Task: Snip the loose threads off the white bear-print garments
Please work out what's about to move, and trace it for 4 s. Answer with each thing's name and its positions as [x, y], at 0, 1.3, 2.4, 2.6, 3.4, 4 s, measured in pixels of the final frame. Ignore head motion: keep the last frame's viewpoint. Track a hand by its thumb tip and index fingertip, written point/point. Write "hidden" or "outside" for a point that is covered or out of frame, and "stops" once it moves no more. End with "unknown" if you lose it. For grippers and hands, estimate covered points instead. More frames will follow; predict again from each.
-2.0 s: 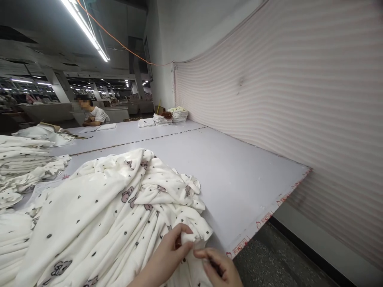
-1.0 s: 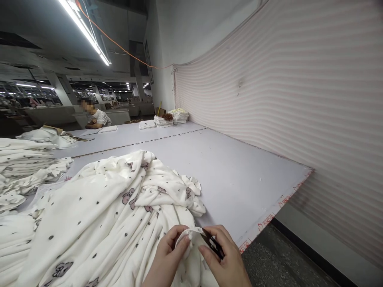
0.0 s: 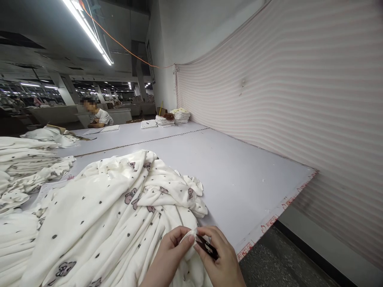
black thread snips: [206, 246] [208, 212] [225, 227] [223, 234] [222, 234] [213, 220]
white bear-print garment: [121, 217] [123, 212] [129, 200] stops
left hand: [195, 233]/[197, 240] [190, 232]/[190, 239] [191, 226]/[199, 224] [189, 228]/[199, 225] [194, 225]/[199, 226] [201, 223]/[201, 221]
right hand: [198, 243]/[196, 233] [203, 216]/[202, 207] [214, 222]/[214, 220] [216, 232]/[209, 227] [212, 232]/[209, 226] [206, 214]/[204, 221]

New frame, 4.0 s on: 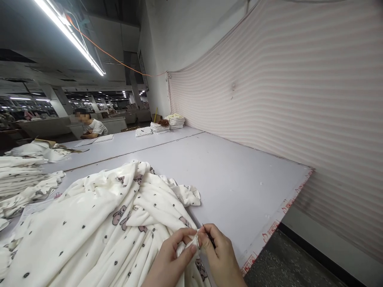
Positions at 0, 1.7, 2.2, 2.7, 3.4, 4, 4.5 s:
black thread snips: [209, 238] [200, 199] [186, 210] [223, 225] [200, 231] [219, 237] [205, 263]
white bear-print garment: [113, 226] [114, 215] [114, 218] [117, 224] [110, 235] [105, 241] [101, 245]
right hand: [201, 231]/[200, 240] [196, 196]/[197, 197] [179, 210]/[177, 200] [215, 229]/[217, 232] [194, 235]/[185, 230] [203, 235]/[202, 238] [194, 248]/[187, 242]

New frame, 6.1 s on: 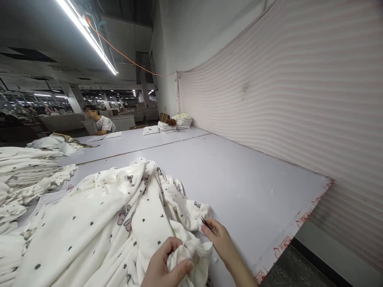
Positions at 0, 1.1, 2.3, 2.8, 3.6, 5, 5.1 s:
black thread snips: [209, 226] [208, 219] [217, 264] [220, 238] [217, 249] [244, 253] [237, 260]
white bear-print garment: [120, 225] [120, 222] [123, 227] [122, 227] [119, 230] [126, 229] [123, 232]
right hand: [203, 224]/[201, 223] [207, 221]/[208, 224] [210, 262]/[205, 258] [213, 236]/[212, 239] [205, 246]/[205, 245] [228, 248]/[225, 254] [223, 251]/[222, 255]

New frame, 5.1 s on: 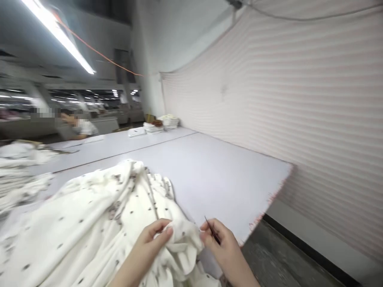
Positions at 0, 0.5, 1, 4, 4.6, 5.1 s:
black thread snips: [212, 231] [192, 241] [239, 221] [144, 172] [170, 204] [162, 189]
white bear-print garment: [111, 223] [90, 261] [75, 274] [101, 219] [115, 213] [109, 203]
left hand: [174, 228]/[178, 230] [171, 236]/[176, 240] [129, 173]/[151, 172] [70, 270]/[69, 244] unknown
right hand: [201, 226]/[201, 231] [179, 240]/[178, 226] [229, 212]/[224, 210] [136, 179]/[139, 171] [162, 200]/[167, 192] [151, 184]/[154, 189]

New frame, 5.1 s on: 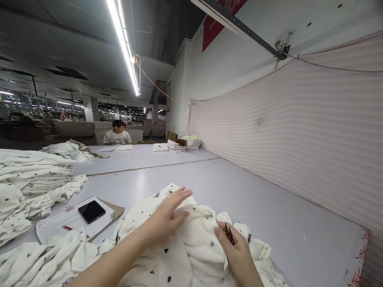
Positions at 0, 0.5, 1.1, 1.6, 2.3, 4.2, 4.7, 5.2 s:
black thread snips: [229, 235] [224, 230] [228, 233] [241, 248] [242, 263] [230, 242] [218, 210] [213, 249]
white bear-print garment: [171, 239] [172, 234] [172, 237] [180, 246] [172, 245] [176, 241] [180, 244] [179, 259]
left hand: [182, 212]/[188, 194] [201, 219]/[202, 227] [203, 227]/[207, 231] [194, 207]/[197, 206] [218, 262]/[217, 261] unknown
right hand: [217, 226]/[215, 231] [218, 227]/[217, 225] [223, 229]/[219, 230] [231, 245]/[240, 254] [230, 250]/[230, 253] [219, 232]/[218, 229] [211, 212]/[214, 214] [192, 251]/[198, 245]

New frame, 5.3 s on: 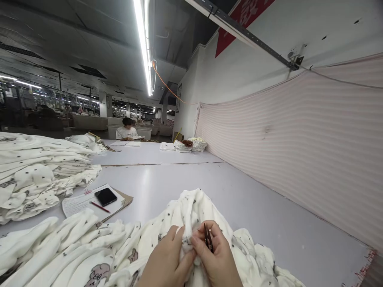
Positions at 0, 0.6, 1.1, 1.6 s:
black thread snips: [208, 238] [200, 247] [202, 252] [202, 250]
left hand: [189, 248]/[190, 233] [188, 249]/[189, 254] stops
right hand: [196, 233]/[200, 233] [204, 251]/[199, 236] [206, 254]/[200, 240] [207, 254]/[200, 241]

